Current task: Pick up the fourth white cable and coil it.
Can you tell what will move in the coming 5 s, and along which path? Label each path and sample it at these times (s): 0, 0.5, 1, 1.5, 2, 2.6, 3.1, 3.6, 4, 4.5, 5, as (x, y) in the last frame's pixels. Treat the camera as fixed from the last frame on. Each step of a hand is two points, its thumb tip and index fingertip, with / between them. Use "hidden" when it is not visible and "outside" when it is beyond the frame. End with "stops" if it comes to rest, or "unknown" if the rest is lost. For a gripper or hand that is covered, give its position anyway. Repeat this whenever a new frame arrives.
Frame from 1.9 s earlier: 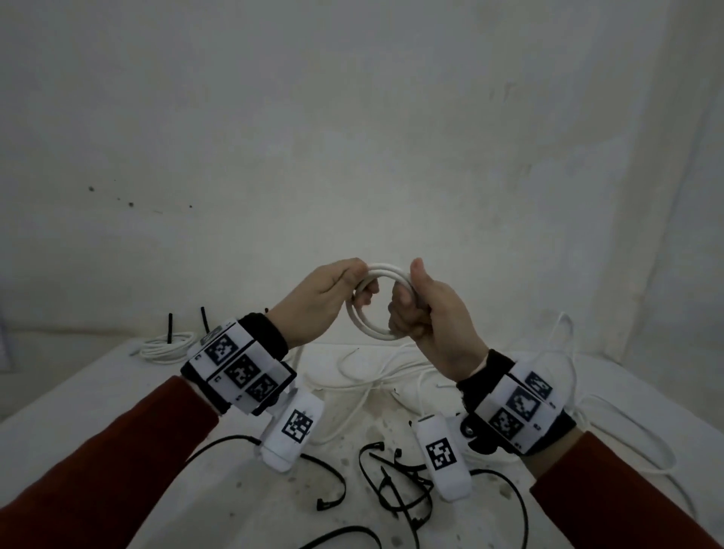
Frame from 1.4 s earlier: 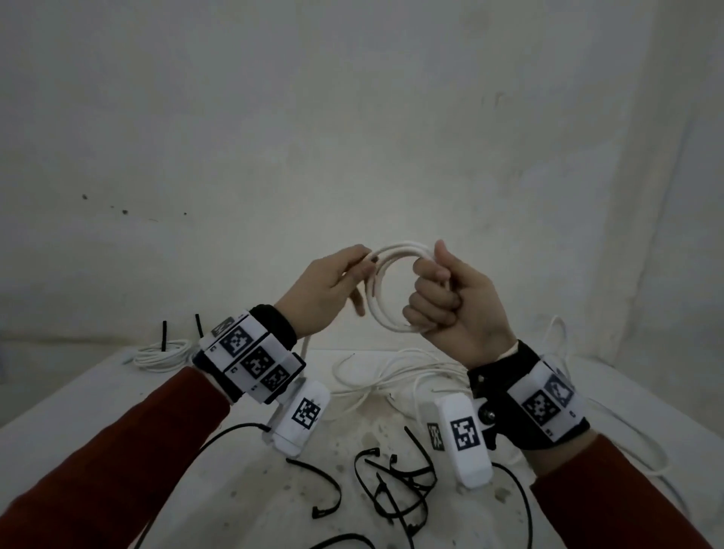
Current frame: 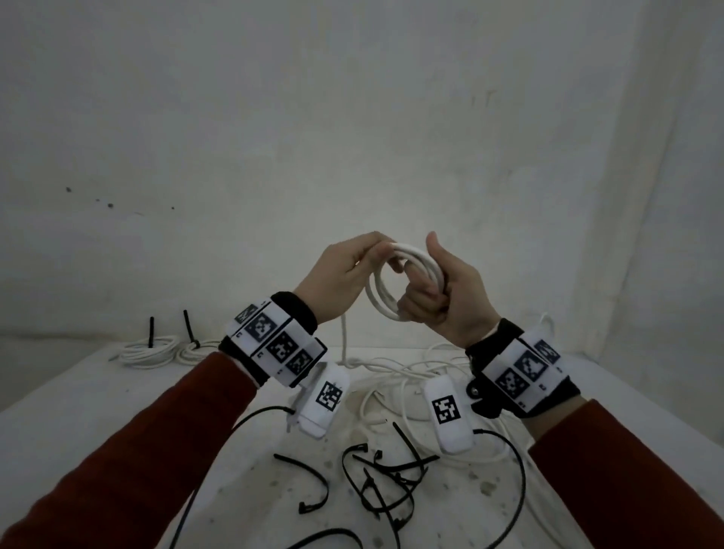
white cable: (404, 281) (429, 246) (522, 220) (470, 297) (485, 236) (452, 209) (351, 285) (393, 272) (478, 227) (453, 249) (374, 315)
left hand: (390, 240)/(399, 261) (378, 246)/(378, 276) (349, 299)/(353, 313) (295, 168)/(304, 179) (261, 229)/(270, 227) (309, 311)/(321, 309) (292, 248)/(301, 241) (323, 269)/(319, 266) (284, 325)/(303, 298) (280, 290)/(314, 280) (294, 235)/(326, 228)
right hand: (429, 233)/(435, 292) (469, 192)/(469, 236) (580, 187)/(567, 211) (495, 261)/(492, 295) (529, 204)/(520, 242) (474, 172)/(462, 185) (351, 260)/(351, 311) (435, 221)/(419, 267) (528, 203)/(500, 211) (415, 247)/(420, 265) (395, 258)/(387, 335)

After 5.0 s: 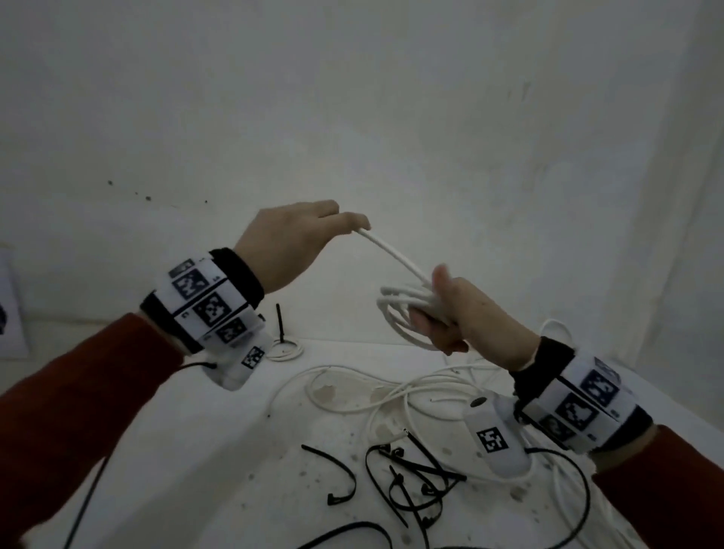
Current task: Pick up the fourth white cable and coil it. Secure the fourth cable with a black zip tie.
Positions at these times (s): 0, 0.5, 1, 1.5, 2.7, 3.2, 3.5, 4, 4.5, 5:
white cable: (413, 311) (484, 248) (402, 293) (370, 352) (299, 410) (282, 383) (312, 365) (366, 366) (378, 383) (377, 381)
black zip tie: (342, 466) (342, 466) (342, 466) (342, 466) (342, 466) (320, 417) (328, 400) (372, 321) (393, 333) (384, 336)
left hand: (333, 229)/(365, 222) (326, 326)/(355, 299) (381, 301)/(371, 312) (364, 298)/(360, 299) (290, 359)/(288, 369) (265, 339)/(263, 347) (298, 323)/(294, 332) (355, 331)/(353, 338) (382, 359)/(363, 356) (374, 346)/(352, 351)
right hand: (440, 253)/(427, 331) (546, 214)/(500, 231) (388, 257)/(385, 286) (410, 281)/(355, 358) (346, 423)/(353, 435) (328, 444)/(330, 434) (341, 390)/(341, 386) (368, 343)/(373, 332) (379, 350)/(379, 342) (392, 328)/(399, 323)

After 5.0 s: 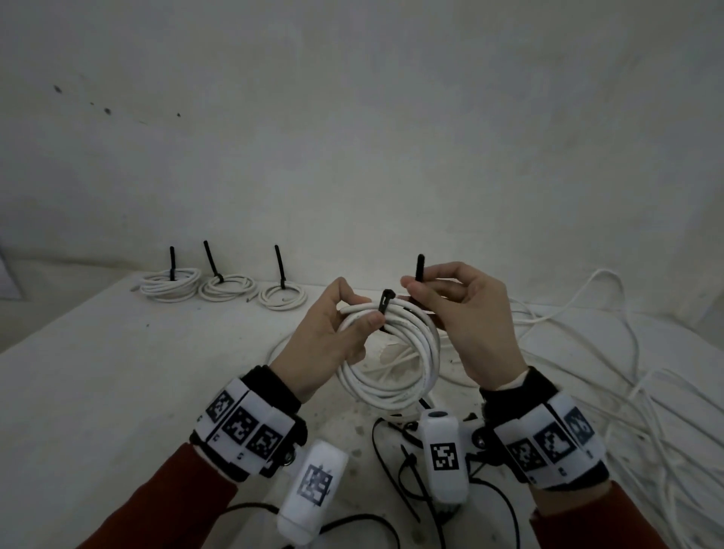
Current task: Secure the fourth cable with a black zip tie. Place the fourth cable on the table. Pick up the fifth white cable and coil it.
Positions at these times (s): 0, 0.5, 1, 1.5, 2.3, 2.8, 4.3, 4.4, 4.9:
white cable: (389, 354) (389, 355) (386, 361) (377, 362) (346, 326) (343, 347) (325, 286) (328, 287) (333, 304)
black zip tie: (400, 299) (389, 300) (381, 303) (377, 304) (371, 298) (352, 312) (325, 260) (328, 260) (335, 276)
left hand: (386, 310)/(357, 313) (383, 312)/(356, 312) (376, 303)/(356, 316) (379, 303)/(354, 314) (375, 307)/(343, 309) (354, 295)/(326, 312) (321, 289)/(314, 297) (326, 297)/(317, 295) (335, 281)/(334, 274)
right hand: (411, 284)/(420, 277) (406, 296)/(406, 291) (405, 295)/(402, 290) (403, 293)/(397, 277) (377, 309)/(372, 332) (359, 326)/(364, 348) (346, 282)/(347, 284) (344, 287)/(347, 298) (361, 308)/(378, 305)

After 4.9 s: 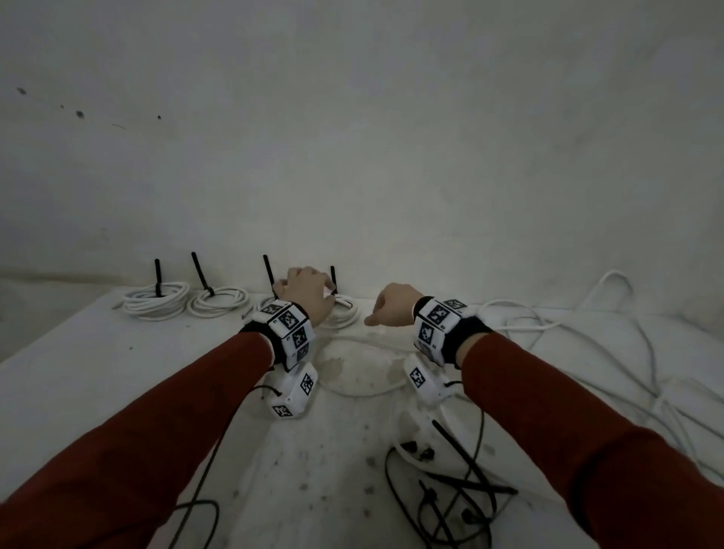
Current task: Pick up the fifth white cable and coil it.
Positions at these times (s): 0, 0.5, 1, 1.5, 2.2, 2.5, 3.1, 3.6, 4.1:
white cable: (368, 342) (396, 291) (426, 147) (460, 161) (361, 126) (383, 152) (490, 304) (407, 272) (477, 270)
left hand: (334, 292)/(332, 284) (387, 279)/(384, 295) (244, 76)/(260, 115) (353, 179)/(347, 211) (186, 90)/(204, 128) (194, 159)/(218, 158) (325, 356)/(354, 356) (320, 236)/(357, 238) (346, 191)/(371, 191)
right hand: (363, 320)/(380, 316) (399, 288)/(405, 296) (547, 233)/(599, 279) (532, 138)/(524, 176) (520, 221)/(532, 267) (584, 186)/(639, 242) (620, 104)/(624, 95) (461, 281)/(434, 337) (541, 214)/(511, 278)

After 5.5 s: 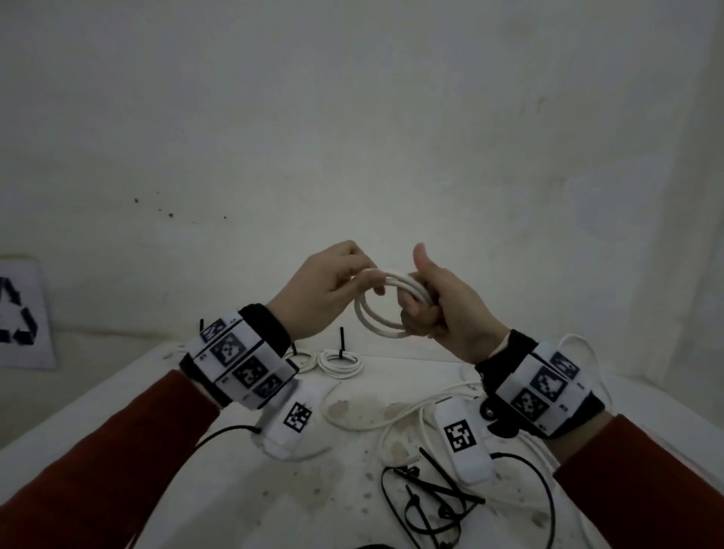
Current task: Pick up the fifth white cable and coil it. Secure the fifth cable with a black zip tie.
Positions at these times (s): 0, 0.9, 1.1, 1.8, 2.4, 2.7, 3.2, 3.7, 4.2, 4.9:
white cable: (394, 303) (479, 253) (515, 251) (411, 311) (425, 320) (423, 315) (378, 376) (301, 408) (311, 382) (381, 388)
black zip tie: (373, 546) (373, 546) (373, 546) (373, 546) (373, 546) (373, 546) (373, 546) (373, 546) (360, 445) (384, 345)
left hand: (383, 267)/(386, 288) (349, 269)/(351, 272) (329, 303)/(348, 288) (356, 306)/(372, 298) (382, 292)/(404, 290) (379, 291)/(405, 293) (351, 339)/(363, 364) (292, 371)/(292, 399) (295, 347)/(299, 373) (385, 362)/(378, 376)
right hand: (417, 243)/(415, 312) (524, 234)/(521, 250) (570, 236)/(565, 230) (406, 303)/(401, 324) (469, 274)/(455, 322) (483, 275)/(452, 320) (414, 345)/(393, 381) outside (375, 452)/(379, 448) (388, 362)/(393, 354)

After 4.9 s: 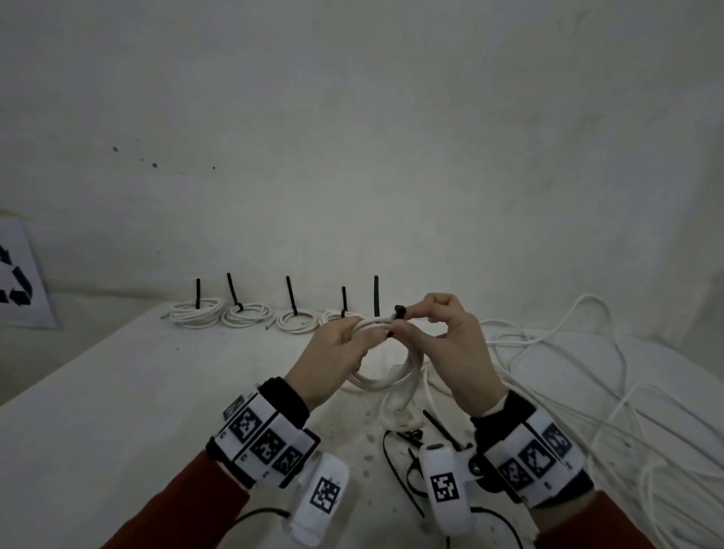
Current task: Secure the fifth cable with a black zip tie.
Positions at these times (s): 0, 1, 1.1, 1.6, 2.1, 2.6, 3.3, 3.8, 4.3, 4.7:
white cable: (382, 354) (398, 361) (399, 361) (397, 363) (397, 371) (363, 316) (345, 319) (352, 323) (363, 319) (377, 331)
black zip tie: (387, 308) (398, 314) (398, 314) (395, 318) (393, 324) (382, 298) (356, 313) (340, 291) (351, 284) (369, 294)
left hand: (387, 327)/(379, 341) (393, 314)/(403, 344) (393, 315)/(403, 345) (394, 314)/(394, 346) (395, 321)/(384, 346) (386, 310)/(377, 302) (349, 297)/(349, 308) (339, 284)/(343, 302) (347, 283)/(357, 304) (364, 291)/(370, 315)
right hand: (390, 326)/(396, 318) (406, 318)/(409, 310) (405, 317)/(408, 309) (409, 307)/(403, 305) (405, 314)/(423, 306) (394, 308)/(381, 334) (359, 336)/(353, 355) (379, 351)/(386, 341) (366, 335)/(380, 337) (382, 347)/(402, 317)

